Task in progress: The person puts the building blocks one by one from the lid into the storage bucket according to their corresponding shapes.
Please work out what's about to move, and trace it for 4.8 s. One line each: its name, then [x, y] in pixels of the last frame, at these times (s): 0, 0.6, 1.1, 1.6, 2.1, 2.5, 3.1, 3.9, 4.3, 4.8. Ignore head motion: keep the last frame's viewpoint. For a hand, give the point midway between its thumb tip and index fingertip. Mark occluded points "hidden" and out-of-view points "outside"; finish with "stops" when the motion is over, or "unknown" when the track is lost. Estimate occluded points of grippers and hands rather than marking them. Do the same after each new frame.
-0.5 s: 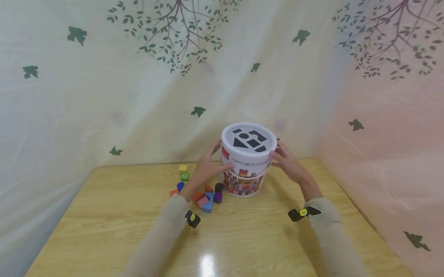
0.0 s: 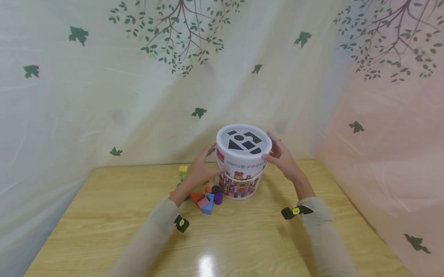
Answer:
purple cylinder block: [218, 199] [218, 199] [218, 199] [218, 199] [218, 199] [217, 200] [218, 201] [212, 183] [210, 163] [211, 149]
left hand: [224, 155] [215, 182] [211, 200] [214, 202] [221, 200] [219, 201] [220, 201] [213, 184] [211, 165] [214, 149]

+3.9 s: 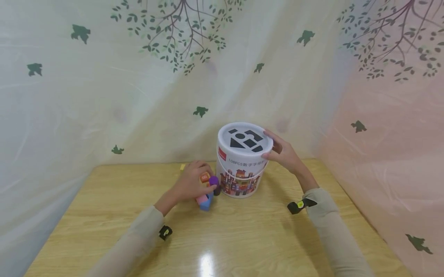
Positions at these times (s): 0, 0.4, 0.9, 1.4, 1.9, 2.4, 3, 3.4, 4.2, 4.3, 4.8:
purple cylinder block: [214, 182] [211, 162] [213, 148] [211, 145] [226, 132] [234, 126] [240, 129] [240, 130] [240, 131] [240, 132] [240, 137]
left hand: [215, 183] [212, 163] [215, 148] [214, 146] [227, 133] [235, 126] [241, 129] stops

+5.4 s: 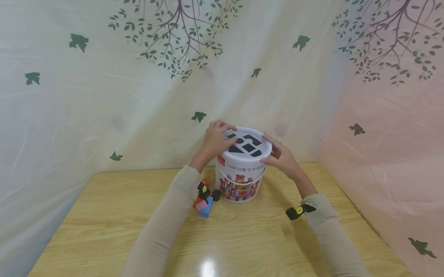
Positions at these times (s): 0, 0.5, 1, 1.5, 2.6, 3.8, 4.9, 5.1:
yellow cube block: [183, 174] [183, 174] [183, 174] [183, 174] [183, 174] [182, 174] [179, 165] [181, 159]
left hand: [237, 134] [228, 129] [205, 137] [192, 158] [181, 174] [181, 174] [177, 165] [180, 159]

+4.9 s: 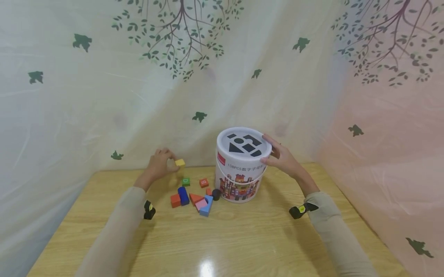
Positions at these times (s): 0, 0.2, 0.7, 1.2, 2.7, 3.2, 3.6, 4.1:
yellow cube block: [180, 164] [182, 158] [197, 141] [218, 133] [249, 142] [249, 143] hidden hidden
left hand: [178, 165] [181, 159] [194, 143] [216, 134] [248, 143] [248, 144] [249, 142] [246, 141]

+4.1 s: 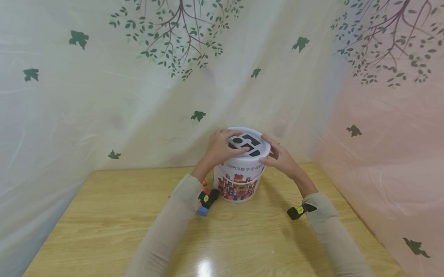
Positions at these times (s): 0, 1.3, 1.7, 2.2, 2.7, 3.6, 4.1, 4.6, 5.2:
light blue arch block: [203, 212] [203, 212] [203, 212] [203, 212] [203, 212] [208, 205] [207, 196] [206, 179] [213, 153]
left hand: [245, 141] [209, 163] [207, 192] [206, 202] [205, 203] [206, 202] [205, 196] [204, 180] [209, 152]

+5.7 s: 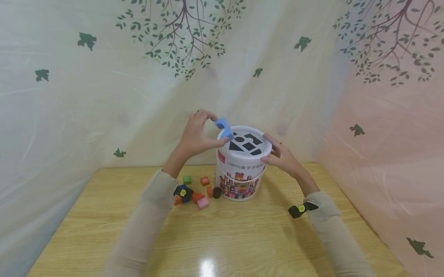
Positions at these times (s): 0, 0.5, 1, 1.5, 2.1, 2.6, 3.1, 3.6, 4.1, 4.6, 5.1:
light blue arch block: [225, 129] [242, 123] [252, 125] [253, 128] [253, 132] hidden hidden hidden hidden hidden hidden
left hand: [223, 130] [240, 124] [250, 128] [252, 130] [252, 134] [251, 136] [249, 132] [241, 130] [222, 133] [212, 152] [217, 177]

